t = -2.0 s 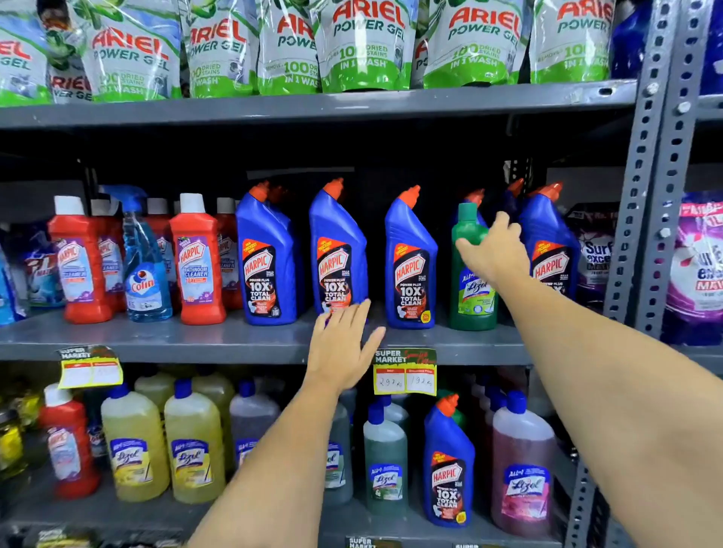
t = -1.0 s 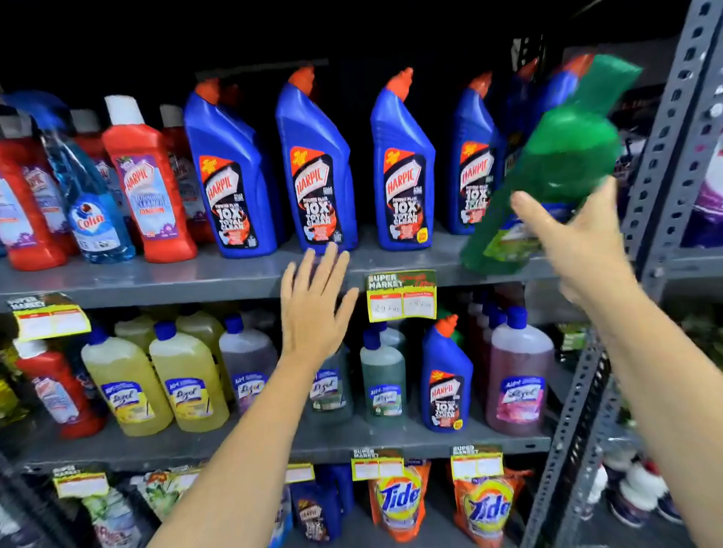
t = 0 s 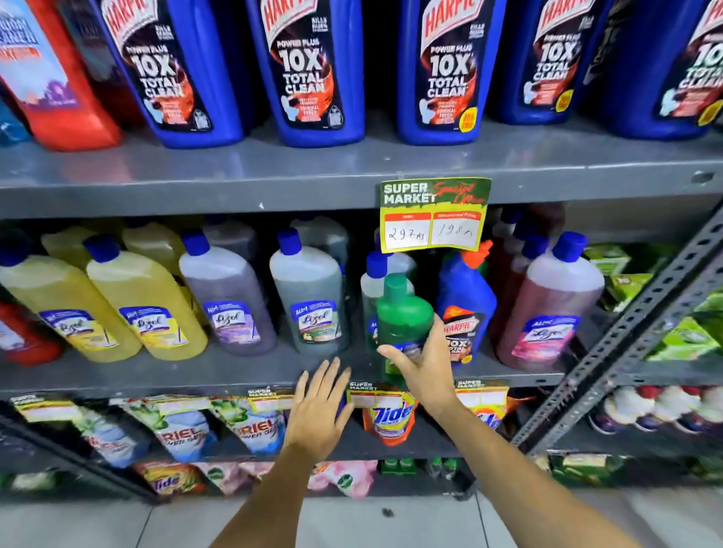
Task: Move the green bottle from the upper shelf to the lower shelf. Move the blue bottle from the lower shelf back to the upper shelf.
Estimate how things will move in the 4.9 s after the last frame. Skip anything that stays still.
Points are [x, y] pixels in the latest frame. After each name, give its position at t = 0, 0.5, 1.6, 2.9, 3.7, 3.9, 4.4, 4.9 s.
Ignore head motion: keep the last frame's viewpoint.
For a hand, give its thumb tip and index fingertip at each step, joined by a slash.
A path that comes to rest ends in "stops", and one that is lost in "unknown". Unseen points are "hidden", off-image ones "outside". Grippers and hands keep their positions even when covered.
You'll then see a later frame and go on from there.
blue Harpic toilet cleaner bottle: [464, 303] [464, 303] [487, 321] outside outside stops
left hand: [350, 403]/[345, 377] [352, 398]/[345, 369] [346, 336]/[339, 303] [387, 174]/[385, 162] stops
right hand: [379, 348]/[411, 316] [388, 371]/[409, 334] [469, 338]/[501, 291] [578, 34]/outside [508, 113]/[651, 18] [508, 104]/[646, 26] [509, 111]/[632, 29] [512, 104]/[642, 25]

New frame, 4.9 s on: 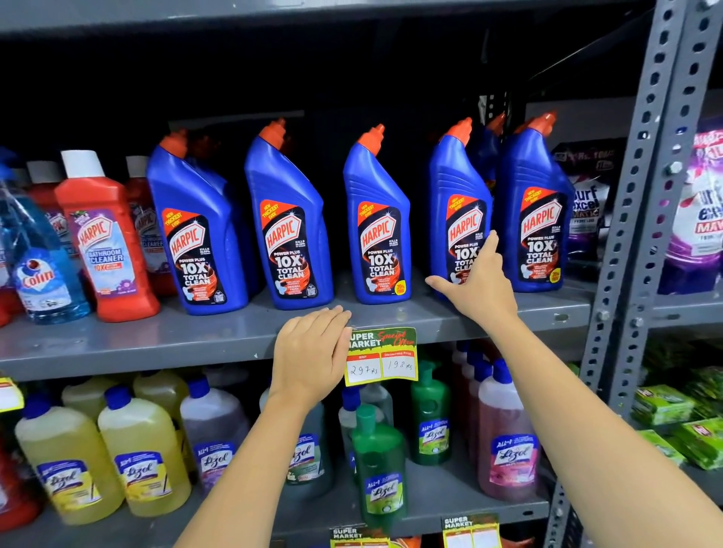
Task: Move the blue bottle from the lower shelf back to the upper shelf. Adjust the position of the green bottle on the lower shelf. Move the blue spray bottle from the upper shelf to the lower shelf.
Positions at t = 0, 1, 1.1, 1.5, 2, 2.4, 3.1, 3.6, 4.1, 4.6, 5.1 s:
green Lizol bottle: [378, 467] [377, 456] [378, 455] [431, 442] [439, 439] [438, 438] [438, 438] [414, 441] hidden hidden hidden
blue Harpic toilet cleaner bottle: [460, 211] [461, 250] [461, 250] [461, 250] [461, 250] [461, 250] [461, 250] [461, 250] hidden hidden hidden
blue Colin spray bottle: [36, 249] [36, 249] [36, 249] [36, 249] [36, 249] [36, 249] [36, 249] [36, 249] [36, 249] [11, 240] [46, 236]
left hand: [344, 327]/[344, 317] outside/[330, 521] outside/[331, 516] outside/[332, 510] outside/[331, 510] outside/[332, 509] outside/[331, 511] [212, 390]/[214, 377] outside/[8, 330] outside outside
right hand: [427, 277]/[493, 231] [349, 503]/[398, 449] [351, 498]/[396, 452] [403, 479]/[444, 449] [411, 483]/[459, 453] [412, 487]/[449, 452] [410, 489]/[451, 453] [283, 376]/[288, 339] [76, 287]/[86, 258] outside/[20, 220] outside/[70, 248]

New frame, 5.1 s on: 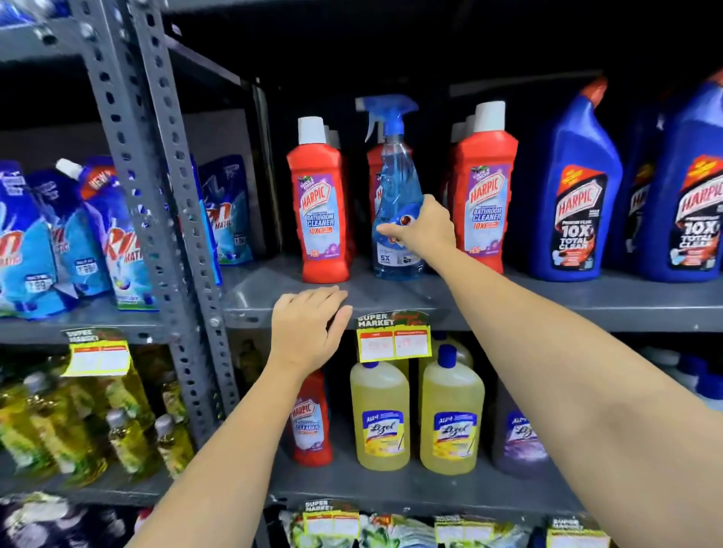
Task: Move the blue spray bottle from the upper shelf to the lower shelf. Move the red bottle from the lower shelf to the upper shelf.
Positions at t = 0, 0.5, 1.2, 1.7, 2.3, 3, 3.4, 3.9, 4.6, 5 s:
blue Colin spray bottle: [396, 194] [404, 190] [417, 451] [392, 434] [390, 426] [379, 426] stops
red Harpic bathroom cleaner bottle: [310, 416] [310, 416] [310, 416] [310, 416] [310, 416] [308, 406] [301, 407] [361, 198] [379, 206] [381, 208]
left hand: [344, 304]/[342, 297] [344, 303]/[341, 297] [340, 422]/[342, 392] [339, 510]/[339, 477] [338, 514]/[338, 476] [319, 515]/[315, 476] [316, 516]/[312, 475] [303, 334]/[305, 313] [343, 322]/[337, 296] [343, 320]/[336, 296]
right hand: [376, 226]/[416, 208] [375, 237]/[408, 213] [397, 500]/[422, 460] [376, 468]/[401, 436] [380, 485]/[403, 451] [287, 417]/[330, 380] [281, 423]/[304, 396] [325, 206]/[350, 174] [359, 207]/[382, 190] [370, 282]/[388, 247]

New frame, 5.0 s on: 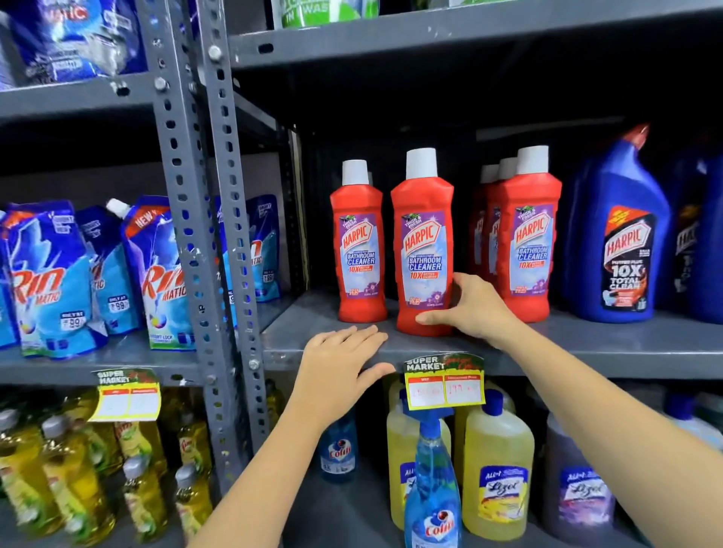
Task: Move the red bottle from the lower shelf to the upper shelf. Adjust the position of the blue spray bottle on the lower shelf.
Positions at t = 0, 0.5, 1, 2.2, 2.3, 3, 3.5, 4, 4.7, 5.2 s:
blue Colin spray bottle: [433, 484] [433, 484] [433, 484] [433, 484] [433, 484] [430, 477] [399, 476] [339, 454] [330, 453] [328, 454]
red Harpic bathroom cleaner bottle: [423, 246] [423, 243] [427, 242] [431, 260] stops
left hand: [390, 363]/[379, 336] [389, 362]/[379, 335] [389, 363]/[379, 335] [372, 364]/[366, 332] [347, 400]/[343, 368] outside outside/[343, 543] stops
right hand: [414, 322]/[429, 286] [414, 310]/[431, 280] [425, 313]/[435, 284] [470, 300]/[487, 264] [521, 331]/[528, 316] [436, 530]/[443, 493] [401, 529]/[413, 493] [340, 499]/[359, 477] [329, 490]/[339, 456] [327, 489]/[339, 451]

